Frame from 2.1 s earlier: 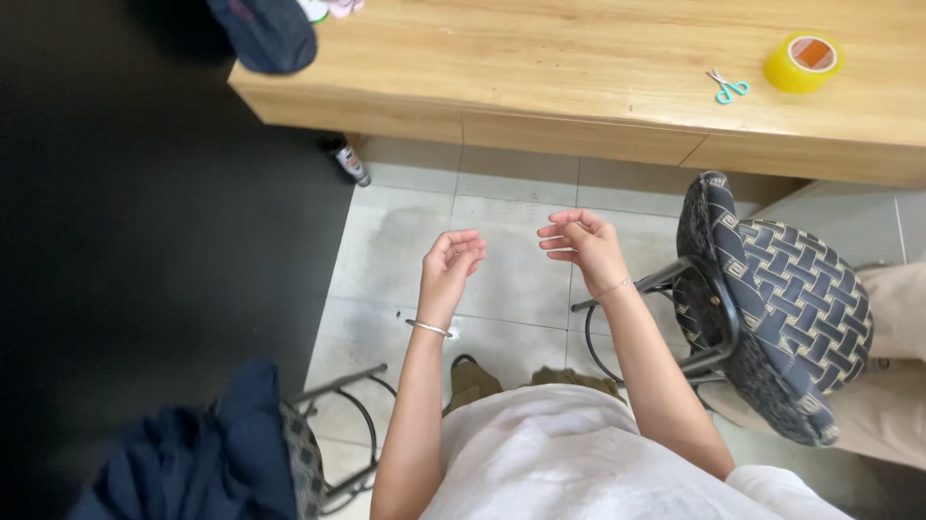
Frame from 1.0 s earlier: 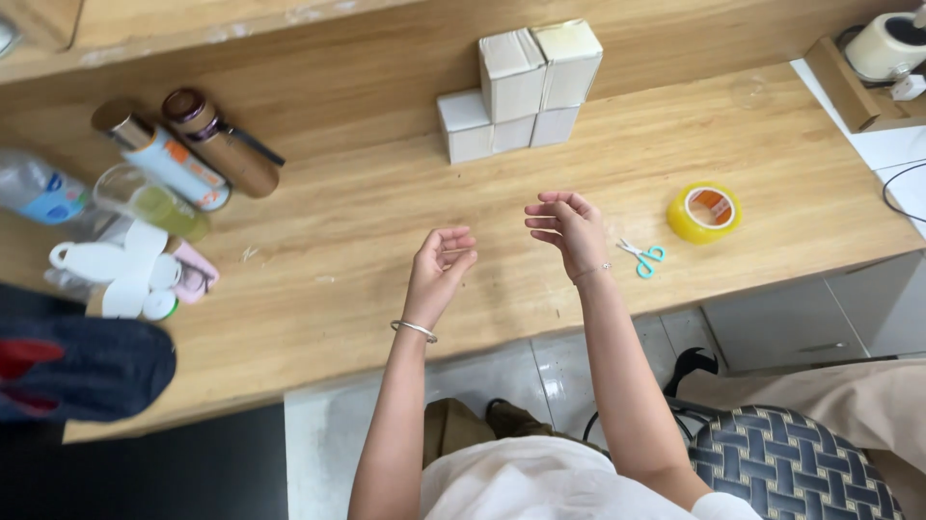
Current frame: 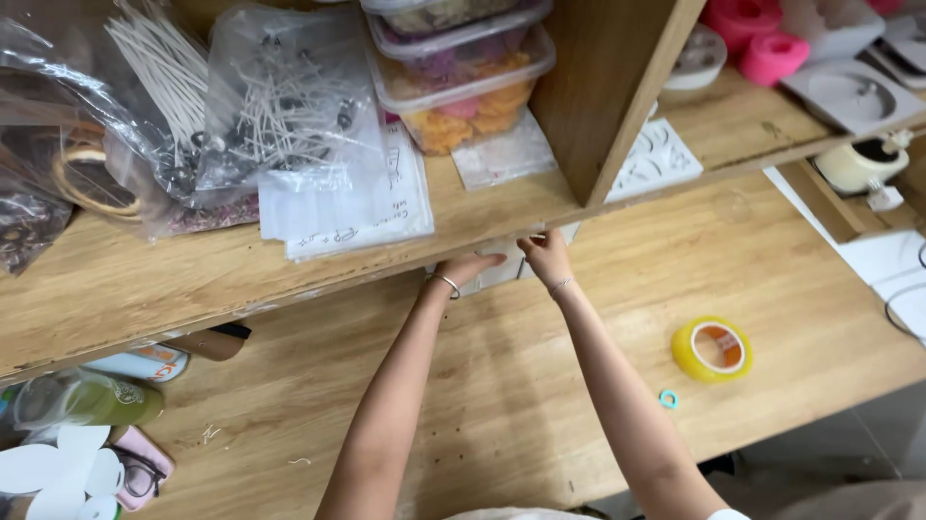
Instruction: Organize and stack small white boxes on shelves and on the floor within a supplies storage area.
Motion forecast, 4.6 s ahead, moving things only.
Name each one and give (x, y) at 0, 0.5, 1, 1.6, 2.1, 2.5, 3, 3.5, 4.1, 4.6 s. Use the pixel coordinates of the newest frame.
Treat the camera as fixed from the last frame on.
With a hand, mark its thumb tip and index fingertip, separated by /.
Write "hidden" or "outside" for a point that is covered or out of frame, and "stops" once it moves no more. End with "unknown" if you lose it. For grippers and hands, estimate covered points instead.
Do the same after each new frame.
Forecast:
small white cardboard box: (502, 254) (503, 263) (483, 276) (415, 468) outside outside outside hidden hidden hidden
left hand: (504, 258)/(485, 233) (485, 253)/(470, 234) (488, 285)/(431, 246) (454, 508)/(353, 501) outside outside unknown
right hand: (520, 239)/(530, 225) (528, 235)/(532, 232) (529, 233)/(511, 237) (433, 437)/(402, 416) outside outside unknown

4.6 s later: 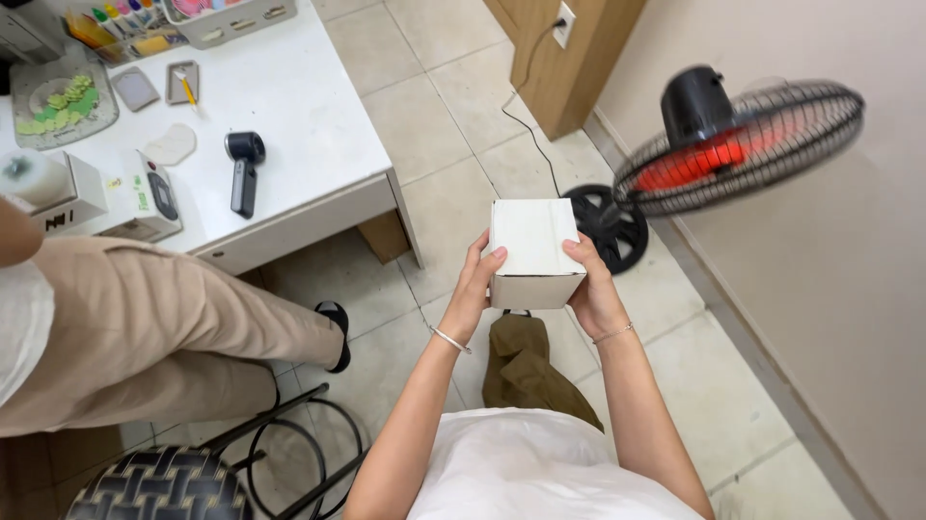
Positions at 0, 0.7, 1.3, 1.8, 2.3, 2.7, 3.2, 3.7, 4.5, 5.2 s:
small white cardboard box: (535, 251) (494, 17) outside outside outside outside outside outside outside outside
left hand: (498, 252)/(489, 230) (466, 7)/(456, 25) outside outside outside outside outside outside outside outside
right hand: (574, 243)/(560, 227) outside/(508, 4) outside outside outside outside outside outside outside outside

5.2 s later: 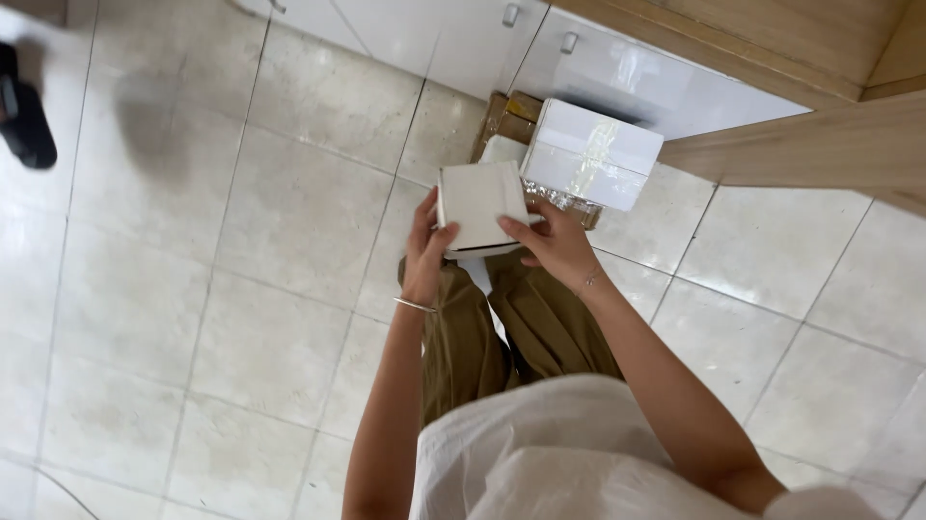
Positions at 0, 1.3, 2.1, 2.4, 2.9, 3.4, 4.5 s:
small white cardboard box: (483, 208) (524, 107) (536, 103) (536, 103) (536, 103) (536, 103) hidden
left hand: (451, 226)/(438, 189) (509, 108)/(502, 102) (526, 200)/(528, 197) (591, 233)/(593, 233) (783, 340)/(787, 335) outside outside
right hand: (504, 221)/(515, 213) (522, 144)/(531, 131) (572, 197)/(575, 188) (618, 262)/(621, 252) (815, 424)/(815, 408) outside outside

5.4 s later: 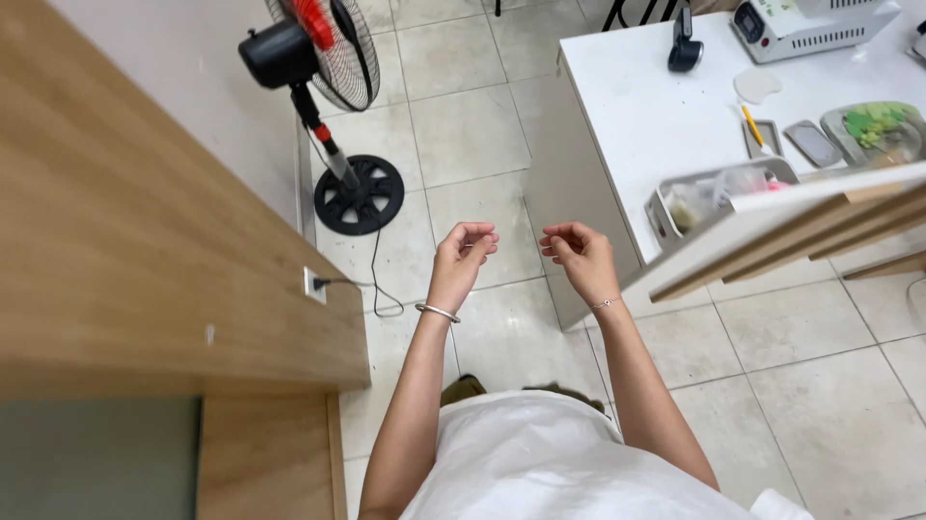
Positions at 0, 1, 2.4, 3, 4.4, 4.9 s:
left hand: (488, 236)/(491, 229) outside outside outside outside outside
right hand: (557, 237)/(546, 231) outside outside outside outside outside

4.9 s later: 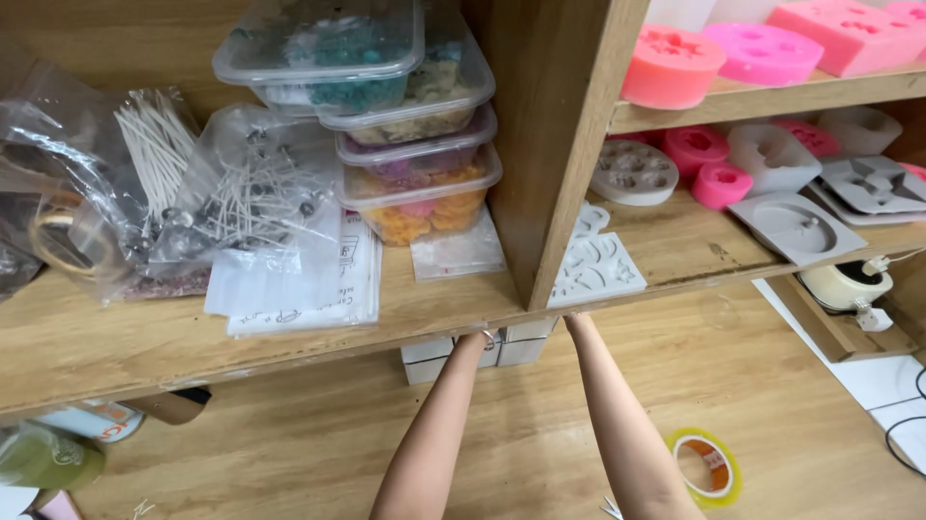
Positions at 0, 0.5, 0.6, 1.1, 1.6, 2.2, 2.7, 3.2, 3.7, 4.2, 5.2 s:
white box with yellowish tape: (530, 328) (527, 303) (520, 299) (333, 455) outside hidden hidden hidden hidden hidden hidden
left hand: (511, 298)/(494, 278) (514, 288)/(512, 290) (503, 292)/(496, 307) (315, 511)/(280, 458) outside unknown
right hand: (555, 271)/(564, 255) (553, 282)/(549, 275) (543, 274)/(546, 278) (382, 398)/(377, 378) outside unknown

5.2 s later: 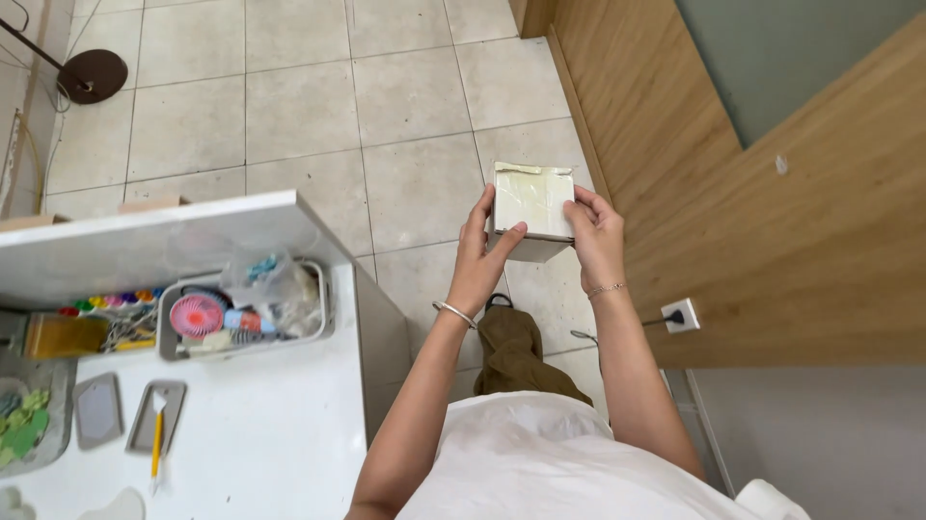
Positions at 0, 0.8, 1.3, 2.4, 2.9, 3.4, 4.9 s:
white box with yellowish tape: (531, 209) outside outside outside outside outside outside
left hand: (522, 228)/(488, 185) outside outside outside outside outside outside
right hand: (569, 200)/(568, 186) outside outside outside outside outside outside

